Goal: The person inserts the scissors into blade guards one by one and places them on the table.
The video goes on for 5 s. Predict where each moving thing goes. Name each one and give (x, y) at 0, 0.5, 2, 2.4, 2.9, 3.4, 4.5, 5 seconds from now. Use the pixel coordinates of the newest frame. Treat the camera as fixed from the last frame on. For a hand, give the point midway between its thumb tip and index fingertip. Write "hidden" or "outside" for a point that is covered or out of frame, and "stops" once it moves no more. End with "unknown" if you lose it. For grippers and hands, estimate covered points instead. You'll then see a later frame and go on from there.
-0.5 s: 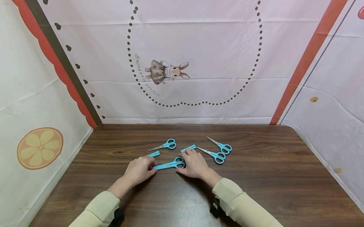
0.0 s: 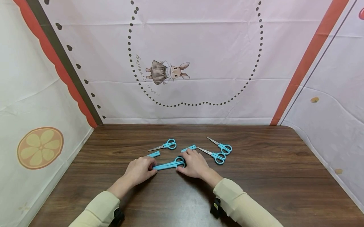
left hand: (154, 170) (153, 169) (148, 158) (147, 157) (147, 157) (147, 156) (149, 157) (150, 157)
right hand: (175, 162) (176, 161) (178, 154) (177, 151) (178, 147) (175, 144) (171, 143) (169, 142)

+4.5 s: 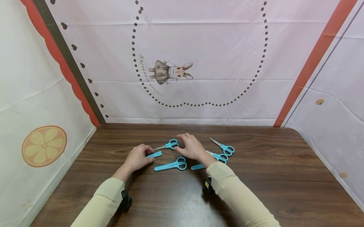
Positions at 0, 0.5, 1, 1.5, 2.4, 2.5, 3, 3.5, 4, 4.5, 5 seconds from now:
light blue scissors: (167, 146) (167, 146) (167, 146) (167, 146) (167, 146) (167, 146) (167, 146) (167, 147) (169, 147) (172, 147) (175, 145)

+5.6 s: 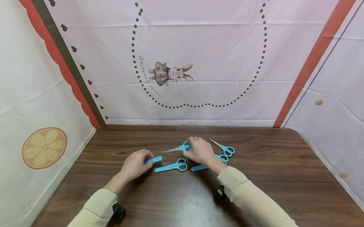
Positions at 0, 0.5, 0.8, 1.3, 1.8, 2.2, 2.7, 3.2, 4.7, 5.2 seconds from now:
light blue scissors: (180, 148) (182, 151) (182, 154) (190, 155) (196, 155) (199, 156) (200, 157) (199, 157) (196, 158) (195, 158)
light blue blade guard: (154, 160) (158, 159) (161, 159) (164, 158) (167, 158) (170, 158) (172, 159) (173, 159) (178, 160) (179, 160)
left hand: (150, 162) (155, 160) (157, 160) (160, 160) (164, 160) (166, 160) (168, 160) (169, 161) (174, 161) (177, 161)
right hand: (183, 146) (184, 149) (185, 152) (193, 154) (200, 154) (203, 155) (204, 156) (203, 157) (199, 157) (198, 157)

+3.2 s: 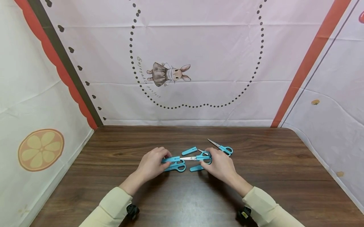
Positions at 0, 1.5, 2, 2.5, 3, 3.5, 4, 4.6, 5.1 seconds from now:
light blue blade guard: (171, 160) (176, 161) (178, 160) (179, 161) (179, 161) (180, 160) (181, 160) stops
left hand: (168, 161) (173, 162) (175, 162) (176, 163) (175, 162) (174, 162) (174, 163) (174, 161) (175, 160)

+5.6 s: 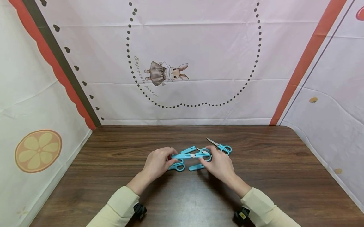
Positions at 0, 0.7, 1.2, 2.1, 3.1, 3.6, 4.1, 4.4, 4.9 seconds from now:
left hand: (175, 159) (176, 159) (176, 159) (177, 159) (179, 160) (180, 159) stops

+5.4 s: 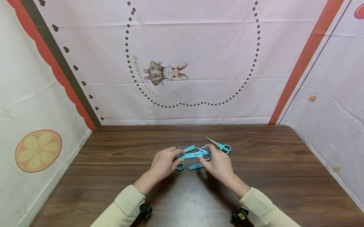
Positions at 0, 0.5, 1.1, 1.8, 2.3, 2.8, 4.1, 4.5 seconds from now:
light blue scissors: (196, 154) (194, 154) (192, 155) (185, 156) (179, 155) (175, 154) (167, 152) (166, 151)
light blue blade guard: (187, 156) (184, 155) (180, 156) (174, 156) (169, 155) (164, 155) (156, 154) (155, 153)
left hand: (182, 158) (180, 157) (176, 158) (170, 158) (163, 157) (158, 157) (149, 156) (149, 156)
right hand: (200, 152) (198, 152) (196, 154) (190, 155) (184, 154) (179, 153) (170, 151) (169, 149)

